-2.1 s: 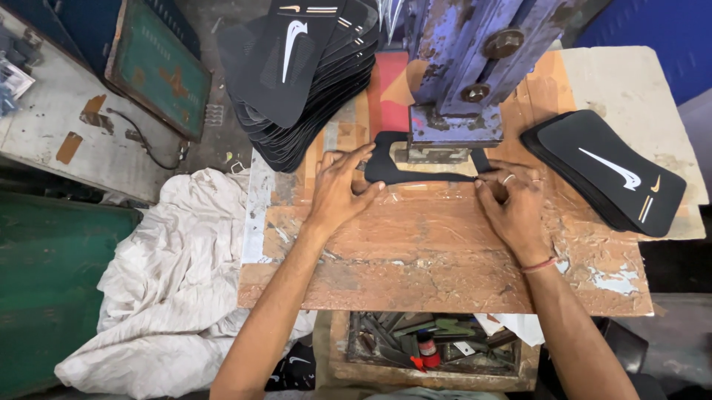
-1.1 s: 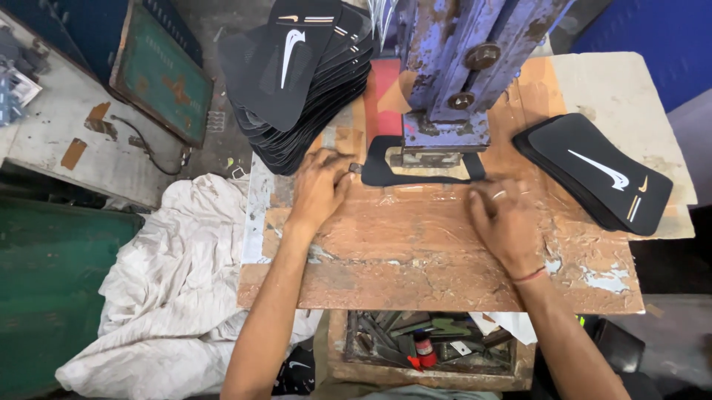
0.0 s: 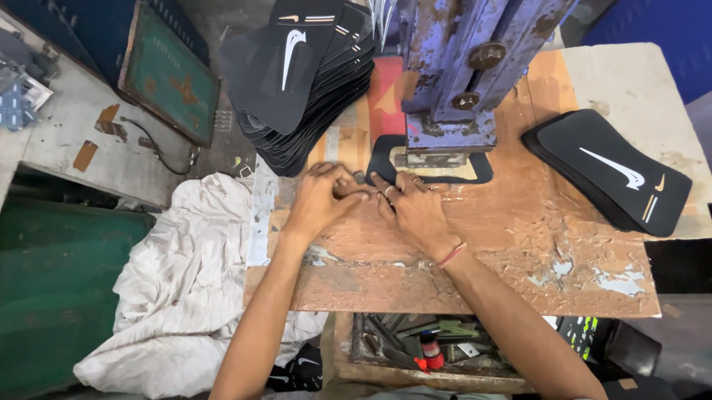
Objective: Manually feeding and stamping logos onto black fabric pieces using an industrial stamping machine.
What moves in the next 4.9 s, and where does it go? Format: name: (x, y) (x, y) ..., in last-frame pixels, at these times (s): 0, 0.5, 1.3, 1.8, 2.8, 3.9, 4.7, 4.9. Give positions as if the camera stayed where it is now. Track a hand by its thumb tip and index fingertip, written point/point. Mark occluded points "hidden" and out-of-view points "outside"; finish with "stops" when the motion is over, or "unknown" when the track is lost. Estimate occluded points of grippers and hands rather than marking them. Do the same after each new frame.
black fabric piece with logo: (429, 163) (429, 163) (429, 163) (429, 163) (429, 163) (429, 163) (434, 163) (375, 200)
black fabric piece with logo: (615, 170) (615, 170) (615, 170) (615, 170) (615, 159) (471, 242) (450, 234) (454, 241)
left hand: (362, 193)/(349, 185) (347, 182)/(353, 168) (354, 171)/(362, 162) (354, 168)/(358, 165) (350, 248)/(340, 222) (320, 114)/(310, 52) (383, 164)/(378, 150) (330, 209)/(323, 185)
right hand: (379, 199)/(374, 175) (379, 199)/(374, 175) (380, 200)/(372, 174) (382, 203)/(374, 178) (572, 187)/(629, 149) (440, 267)/(460, 238) (416, 267)/(430, 231) (399, 305)/(414, 255)

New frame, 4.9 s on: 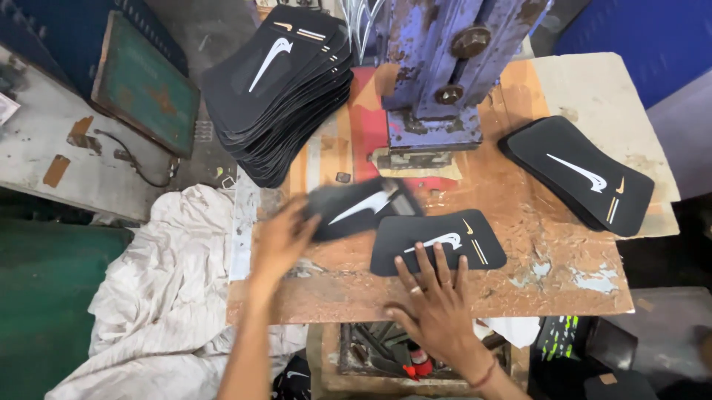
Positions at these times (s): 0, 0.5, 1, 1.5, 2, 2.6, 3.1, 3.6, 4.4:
black fabric piece with logo: (358, 208) (316, 259) (312, 257) (313, 256) (276, 186) (265, 76) stops
black fabric piece with logo: (437, 243) (409, 175) (405, 177) (405, 177) (405, 177) (405, 177) (405, 177) (410, 173) (318, 258)
black fabric piece with logo: (580, 174) (580, 174) (580, 174) (580, 174) (580, 174) (572, 165) (438, 254) (436, 249) (409, 172)
left hand: (314, 219)/(306, 196) (284, 268)/(285, 270) (280, 265)/(283, 266) (278, 265)/(283, 268) (232, 201)/(224, 185) (317, 235)/(311, 219) (332, 247)/(325, 231) (355, 180)/(344, 164) (284, 267)/(286, 269)
right hand: (387, 311)/(399, 260) (356, 230)/(364, 186) (397, 280)/(398, 240) (407, 285)/(411, 253) (410, 288)/(415, 254) (552, 179)/(605, 143) (413, 283)/(427, 244) (415, 270)/(423, 239) (359, 229)/(365, 185)

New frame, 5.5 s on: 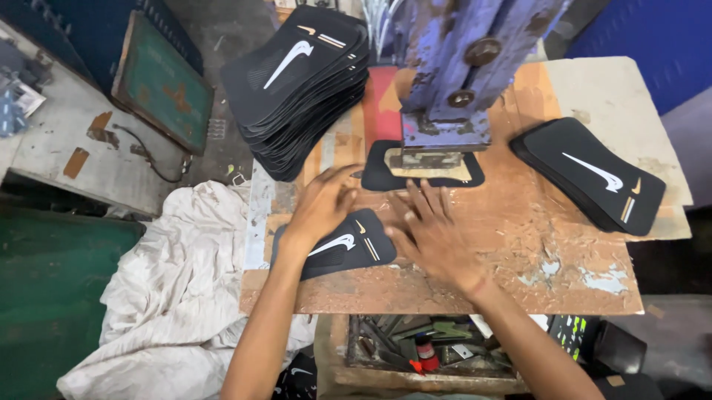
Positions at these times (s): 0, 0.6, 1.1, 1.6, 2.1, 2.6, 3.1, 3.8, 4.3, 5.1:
black fabric piece with logo: (334, 243) (282, 228) (291, 49) (291, 49) (291, 49) (291, 49) (291, 49) (291, 49) (291, 49) hidden
black fabric piece with logo: (423, 168) (423, 168) (423, 168) (423, 168) (423, 168) (430, 171) (319, 244) (313, 239) (282, 219) (288, 47)
black fabric piece with logo: (595, 173) (595, 173) (595, 173) (500, 221) (460, 234) (459, 240) (449, 211) (427, 171) stops
left hand: (354, 195)/(359, 166) (244, 242)/(242, 236) (245, 122)/(194, 87) (345, 242)/(341, 224) (348, 241)/(343, 223) (373, 171)/(362, 155) (285, 244)/(270, 216) (327, 208)/(313, 174) (242, 229)/(240, 223) (340, 239)/(342, 232)
right hand: (391, 234)/(395, 194) (426, 283)/(430, 249) (454, 279)/(460, 247) (492, 244)/(499, 221) (430, 259)/(441, 237) (429, 264)/(440, 242) (404, 282)/(414, 230) (409, 256)/(413, 214) (427, 281)/(431, 243) (568, 190)/(609, 156)

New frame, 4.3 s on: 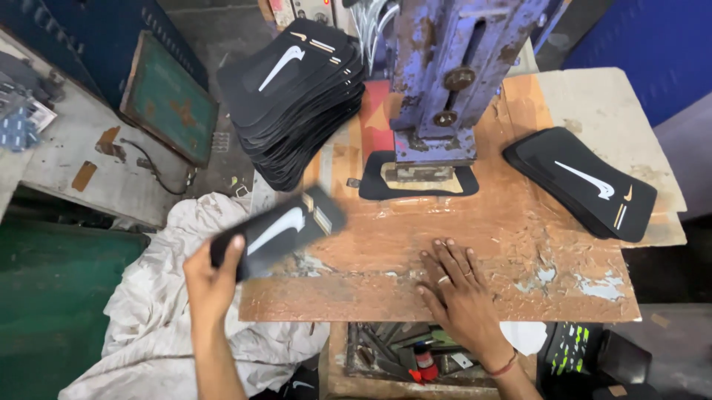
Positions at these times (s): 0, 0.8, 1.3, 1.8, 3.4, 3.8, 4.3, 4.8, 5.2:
black fabric piece with logo: (278, 231) (282, 66) (282, 66) (282, 66) (282, 66) (282, 66) hidden hidden hidden
black fabric piece with logo: (418, 179) (418, 179) (418, 179) (418, 179) (301, 253) (268, 238) (276, 72) stops
black fabric piece with logo: (587, 181) (587, 183) (450, 249) (447, 247) (413, 176) stops
black fabric piece with logo: hidden hidden (583, 180) (583, 180) (583, 180) (583, 180) (583, 180) (583, 180) (489, 221)
left hand: (239, 241)/(237, 236) (335, 250)/(337, 243) (340, 251)/(336, 243) (337, 233)/(326, 211) (277, 250)/(248, 228) (227, 243)/(226, 240) (304, 232)/(296, 170) outside/(483, 376) (353, 261)/(355, 264)
right hand: (421, 289)/(425, 252) (557, 197)/(594, 163) (425, 277)/(437, 248) (424, 275)/(435, 248) (407, 283)/(409, 241) (414, 286)/(417, 250) (416, 288)/(419, 254) (517, 234)/(544, 198) (497, 258)/(498, 234)

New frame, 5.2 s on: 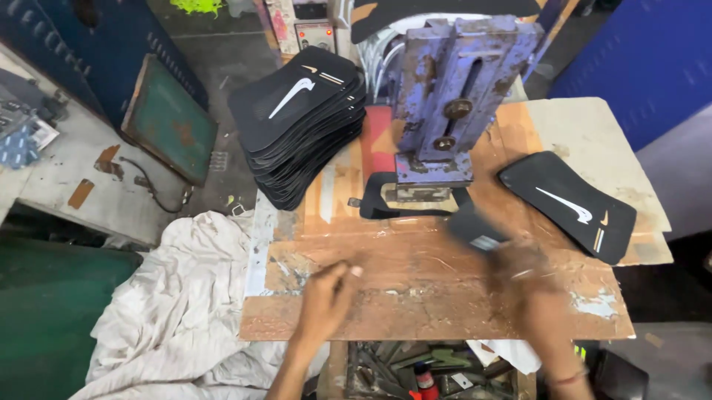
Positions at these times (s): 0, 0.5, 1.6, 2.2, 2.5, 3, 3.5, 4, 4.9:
black fabric piece with logo: (415, 199) (415, 199) (415, 199) (415, 199) (268, 289) (300, 234) (301, 233) (286, 89) (286, 89)
black fabric piece with logo: (489, 239) (449, 263) (417, 196) (411, 193) (411, 193) (411, 193) (411, 193) (411, 193) (416, 198)
black fabric piece with logo: (568, 206) (568, 206) (568, 206) (568, 206) (568, 206) (568, 206) (462, 272) (453, 269) (450, 273)
left hand: (357, 278)/(359, 281) (343, 258)/(339, 250) (337, 232)/(343, 205) (315, 237)/(300, 208) (243, 290)/(232, 289) (265, 242)/(266, 239) (264, 239)/(263, 234) (242, 116)/(204, 84) (360, 203)/(348, 183)
right hand: (498, 275)/(498, 251) (431, 286)/(441, 266) (378, 253)/(391, 207) (399, 285)/(401, 245) (415, 305)/(418, 269) (499, 261)/(520, 245) (456, 296)/(465, 266) (439, 289)/(448, 263) (436, 295)/(444, 268)

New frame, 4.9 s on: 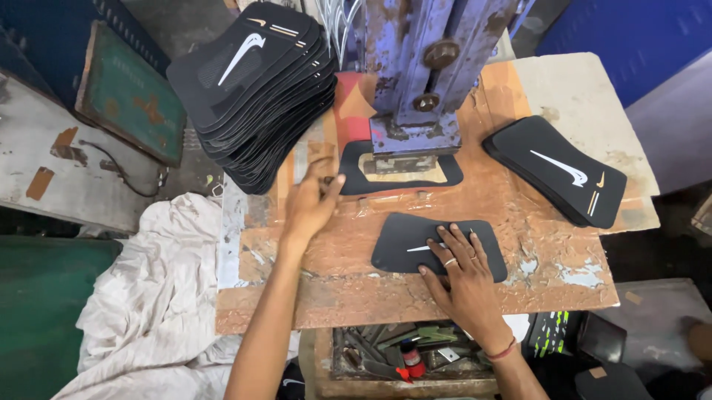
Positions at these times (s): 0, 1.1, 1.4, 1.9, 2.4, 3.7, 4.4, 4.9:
black fabric piece with logo: (400, 170) (289, 248) (268, 260) (225, 77) (242, 55) stops
black fabric piece with logo: (438, 247) (400, 166) (400, 170) (400, 170) (400, 170) (400, 170) (291, 252) (290, 254)
black fabric piece with logo: (561, 169) (561, 169) (561, 169) (561, 169) (568, 158) (427, 238) (412, 192) (402, 169)
left hand: (342, 178)/(328, 156) (327, 194)/(334, 168) (246, 262)/(222, 249) (181, 99)/(166, 75) (283, 219)/(284, 214) (332, 202)/(313, 178) (257, 254)/(247, 233) (331, 190)/(343, 171)
right hand: (424, 270)/(432, 242) (370, 232)/(373, 192) (402, 285)/(404, 244) (405, 284)/(408, 247) (520, 205)/(559, 172) (416, 260)/(426, 236) (379, 264)/(388, 212) (369, 228)/(372, 188)

